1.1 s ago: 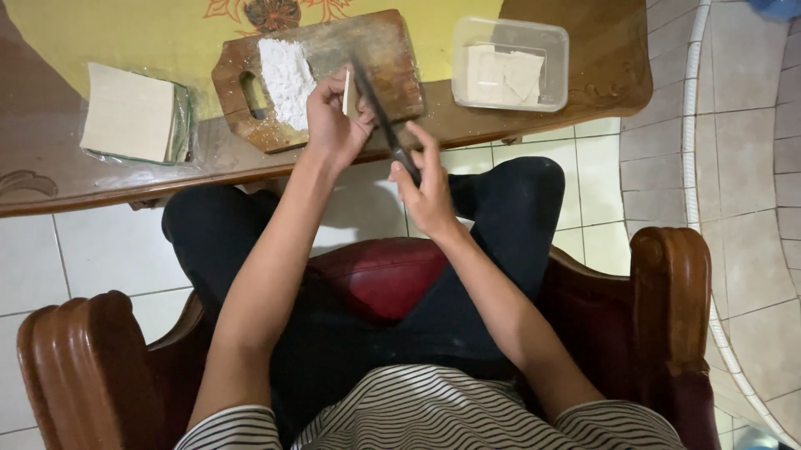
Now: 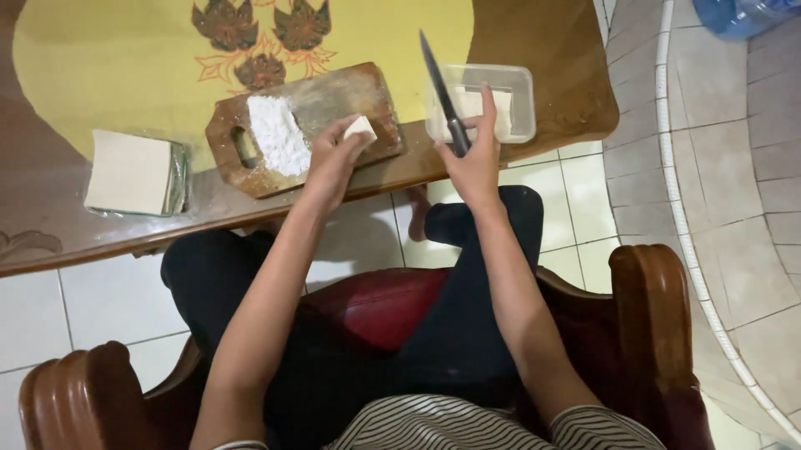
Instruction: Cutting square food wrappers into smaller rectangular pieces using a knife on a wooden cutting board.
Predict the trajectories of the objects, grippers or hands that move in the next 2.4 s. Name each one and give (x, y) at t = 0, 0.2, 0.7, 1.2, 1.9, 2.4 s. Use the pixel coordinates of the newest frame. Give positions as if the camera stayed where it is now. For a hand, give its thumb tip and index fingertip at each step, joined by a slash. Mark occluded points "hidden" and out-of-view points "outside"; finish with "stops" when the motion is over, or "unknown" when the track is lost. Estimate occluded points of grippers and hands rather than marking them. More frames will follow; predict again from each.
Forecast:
black-handled knife: (443, 95) (437, 99) (502, 75) (493, 80) (432, 100) (428, 109)
small stack of cut wrapper pieces: (359, 129) (366, 143) (429, 125) hidden hidden hidden
clear plastic container: (483, 104) (482, 106) (499, 95) (498, 94) (474, 110) (477, 113)
left hand: (373, 133)/(362, 117) (391, 156)/(369, 124) (436, 142)/(434, 106) (434, 127)/(449, 98) (164, 150)/(75, 136) (176, 178)/(97, 155)
right hand: (439, 144)/(487, 88) (442, 144)/(487, 88) (474, 116)/(556, 86) (465, 123)/(546, 91) (433, 141)/(480, 88) (427, 148)/(478, 111)

